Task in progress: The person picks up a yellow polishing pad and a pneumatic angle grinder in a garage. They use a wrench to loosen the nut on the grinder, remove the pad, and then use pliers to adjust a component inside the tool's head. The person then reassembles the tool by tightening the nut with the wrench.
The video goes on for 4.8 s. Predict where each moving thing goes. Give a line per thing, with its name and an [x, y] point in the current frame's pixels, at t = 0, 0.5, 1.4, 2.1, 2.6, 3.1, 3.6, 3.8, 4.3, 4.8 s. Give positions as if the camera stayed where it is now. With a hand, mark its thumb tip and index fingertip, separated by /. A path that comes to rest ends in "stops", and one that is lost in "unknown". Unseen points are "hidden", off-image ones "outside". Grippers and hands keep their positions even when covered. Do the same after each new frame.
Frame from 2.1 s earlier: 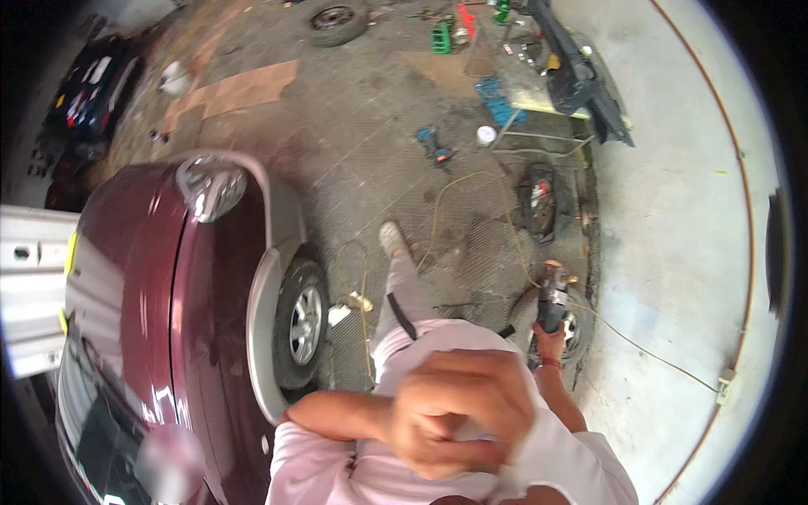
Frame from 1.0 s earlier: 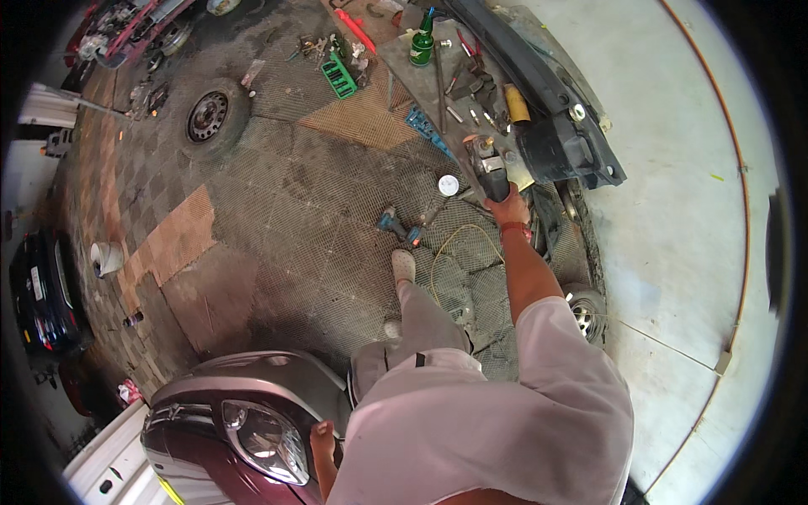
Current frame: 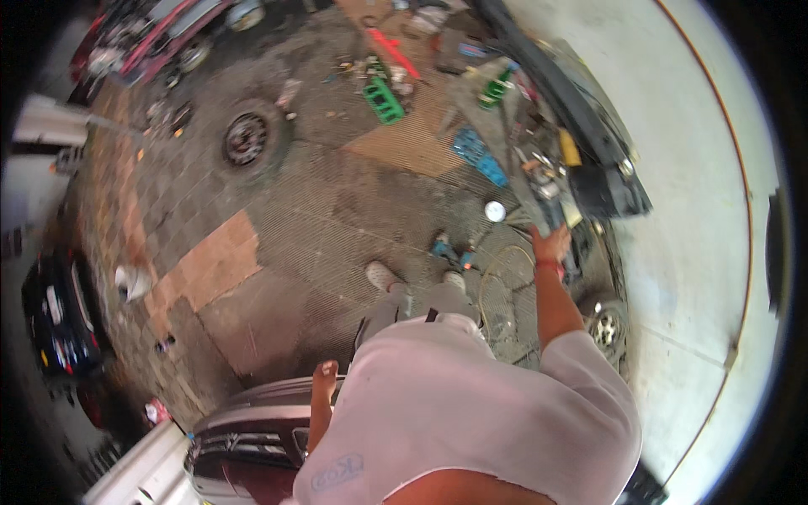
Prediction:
large silver combination wrench: hidden hidden hidden [173, 120] [173, 120] [173, 120] [173, 120] [176, 119] [174, 123] [122, 114]
left hand: [336, 362]/[333, 362] [275, 322]/[278, 325] [201, 296]/[207, 298] [137, 272]/[141, 276] [121, 236]/[122, 237] [116, 183]/[120, 185] [128, 180]/[129, 180] [119, 178]/[121, 178] [122, 173]/[123, 173] [116, 180]/[120, 182]
right hand: [534, 226]/[566, 220] [425, 279]/[443, 267] [202, 158]/[214, 145] [183, 186]/[196, 178] [147, 139]/[157, 131] [135, 144]/[145, 140] [160, 144]/[169, 136] [165, 137]/[174, 128] [172, 126]/[175, 127] [111, 138]/[110, 137]

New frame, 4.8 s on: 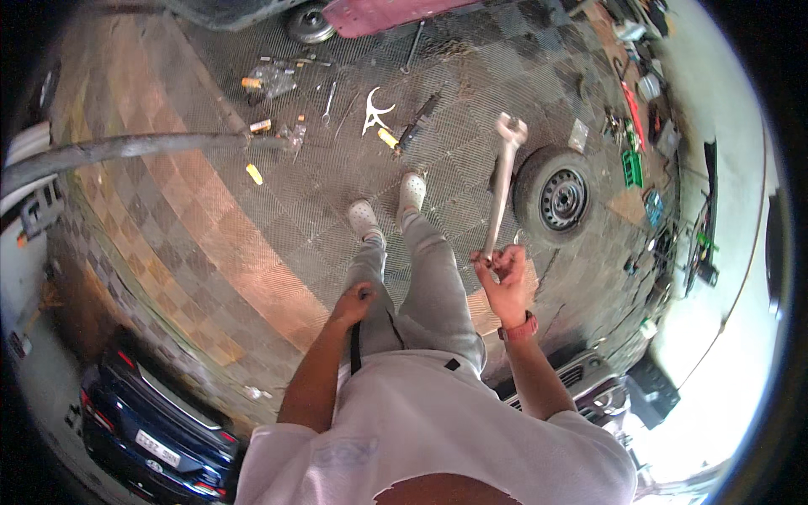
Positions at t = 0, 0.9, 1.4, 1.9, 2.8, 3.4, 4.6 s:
large silver combination wrench: [501, 187] [460, 396] [519, 384] [543, 355] [600, 338] [690, 283] [700, 246]
left hand: [374, 295]/[369, 288] [474, 286]/[469, 271] unknown
right hand: [482, 261]/[491, 264] [445, 390]/[439, 391] [500, 375]/[496, 373] [528, 351]/[522, 348] [587, 337]/[583, 337] [681, 288]/[680, 286] [620, 349]/[609, 354]

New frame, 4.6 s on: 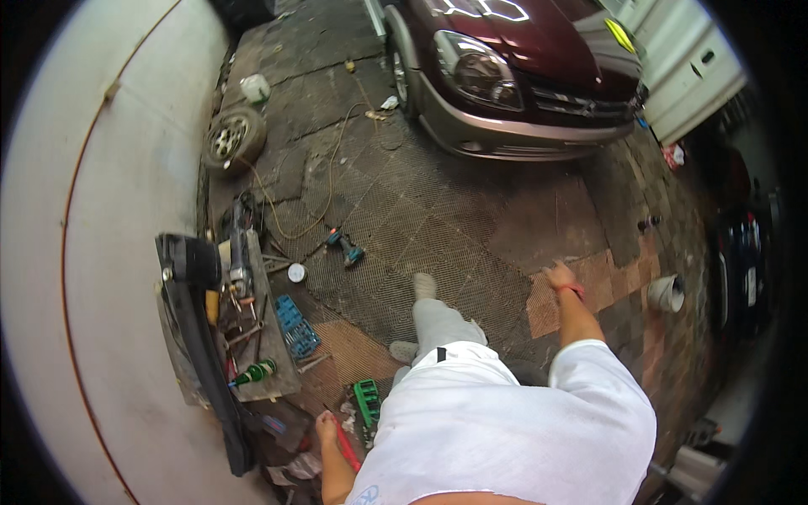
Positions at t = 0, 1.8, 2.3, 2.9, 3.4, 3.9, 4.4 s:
round yellow polishing pad: hidden hidden outside outside outside outside [679, 66]
left hand: [328, 409]/[328, 410] [652, 178]/[644, 176] [636, 194]/[627, 200] [636, 160]/[629, 165] [680, 217]/[679, 224] [676, 201]/[675, 210] [670, 186]/[660, 192]
right hand: [544, 270]/[556, 262] [680, 276]/[675, 280] [691, 196]/[687, 198] [644, 35]/[644, 24] outside outside [677, 90]/[676, 77]

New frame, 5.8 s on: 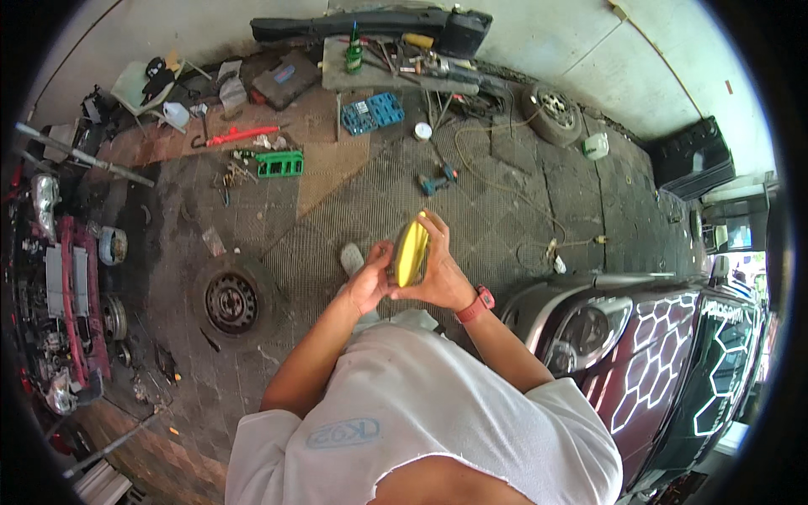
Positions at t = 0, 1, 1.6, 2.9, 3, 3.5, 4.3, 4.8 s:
dark grey angle grinder: [457, 73] [457, 73] [457, 73] [457, 73] [457, 73] [457, 73] [444, 79] [423, 61]
large silver combination wrench: hidden [383, 51] [383, 51] [383, 51] [383, 51] [388, 51] [442, 64] [436, 45]
round yellow polishing pad: [409, 252] [450, 42] [429, 40] [369, 46] stops
left hand: [388, 248]/[397, 245] [299, 228]/[299, 237] [320, 211]/[320, 219] [314, 213]/[309, 221] [323, 213]/[316, 220] [313, 168]/[307, 174] [328, 134]/[319, 138] [396, 43]/[409, 55]
right hand: [395, 298]/[420, 217] [442, 58]/[454, 41] [432, 62]/[431, 42] [372, 65]/[380, 69] [378, 70]/[386, 69] [393, 65]/[397, 67] [455, 90]/[459, 76] [438, 74]/[450, 76]

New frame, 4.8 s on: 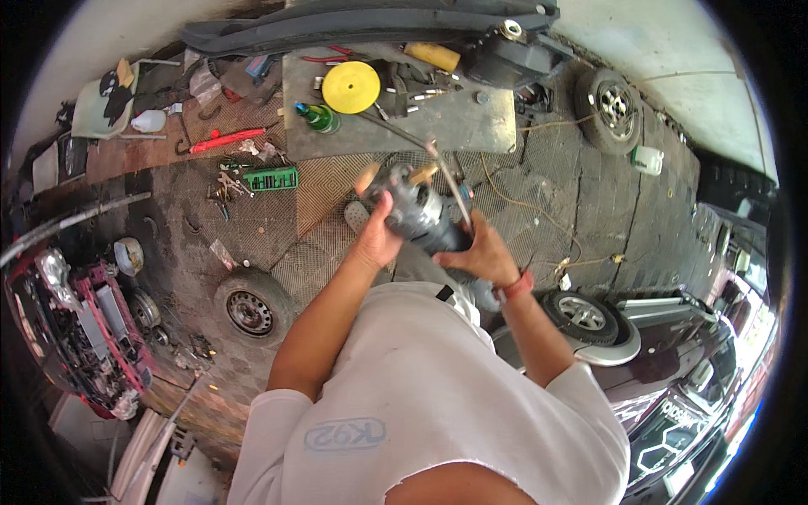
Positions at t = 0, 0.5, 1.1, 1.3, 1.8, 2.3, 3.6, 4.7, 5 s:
dark grey angle grinder: [423, 217] [378, 257] [355, 273] [361, 274] [369, 258] [369, 252] [351, 258] [342, 258] [328, 260]
large silver combination wrench: [452, 184] [398, 266] [381, 257] [401, 229] [478, 285] [365, 308] [341, 261] [425, 164] [449, 145]
left hand: [377, 193]/[405, 178] [322, 216]/[353, 204] [302, 228]/[333, 218] [300, 223]/[333, 211] [298, 208]/[336, 194] [293, 210]/[343, 191] [287, 210]/[320, 200] [265, 225]/[303, 206] [250, 246]/[277, 223]
right hand: [440, 254]/[466, 225] [433, 294]/[428, 309] [414, 284]/[418, 290] [421, 246]/[430, 248] [469, 274]/[468, 254] [396, 315]/[380, 251] [384, 294]/[369, 260] [420, 173]/[422, 167] [457, 159]/[462, 149]

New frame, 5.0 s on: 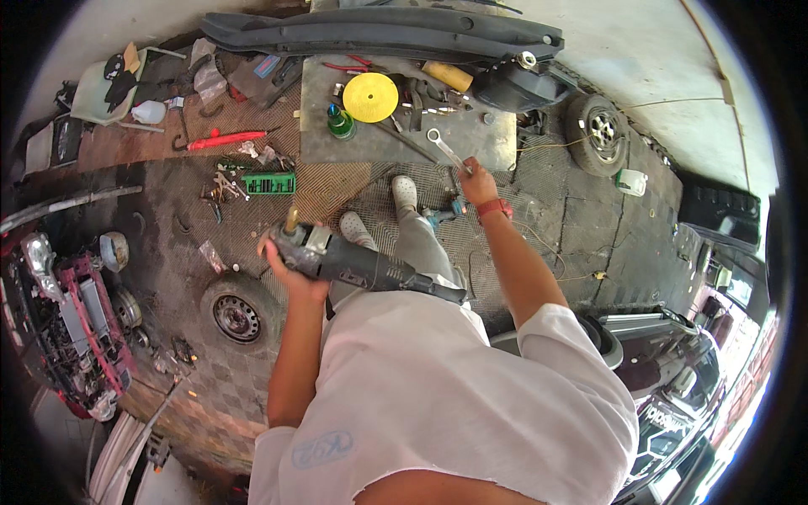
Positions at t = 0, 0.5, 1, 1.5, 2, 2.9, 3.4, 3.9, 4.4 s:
dark grey angle grinder: [341, 260] [365, 263] [380, 270] [374, 249] [366, 242] [258, 308] [247, 269] [245, 242] [251, 242]
large silver combination wrench: [454, 158] [456, 133] [457, 131] [457, 129] [457, 129] [457, 129] [457, 129] hidden hidden
left hand: [264, 242]/[292, 221] [277, 277]/[294, 249] [303, 302]/[312, 274] [301, 282]/[316, 249] [305, 266]/[322, 234] [227, 316]/[240, 295] [220, 282]/[231, 271] [222, 251]/[231, 242] [233, 250]/[241, 242]
right hand: [460, 172]/[465, 163] [462, 139]/[461, 129] [386, 86]/[385, 78] [402, 218]/[379, 200] [399, 259]/[363, 220] [268, 327]/[259, 288] [257, 275]/[253, 254] [267, 200]/[264, 194] [270, 187]/[264, 186]

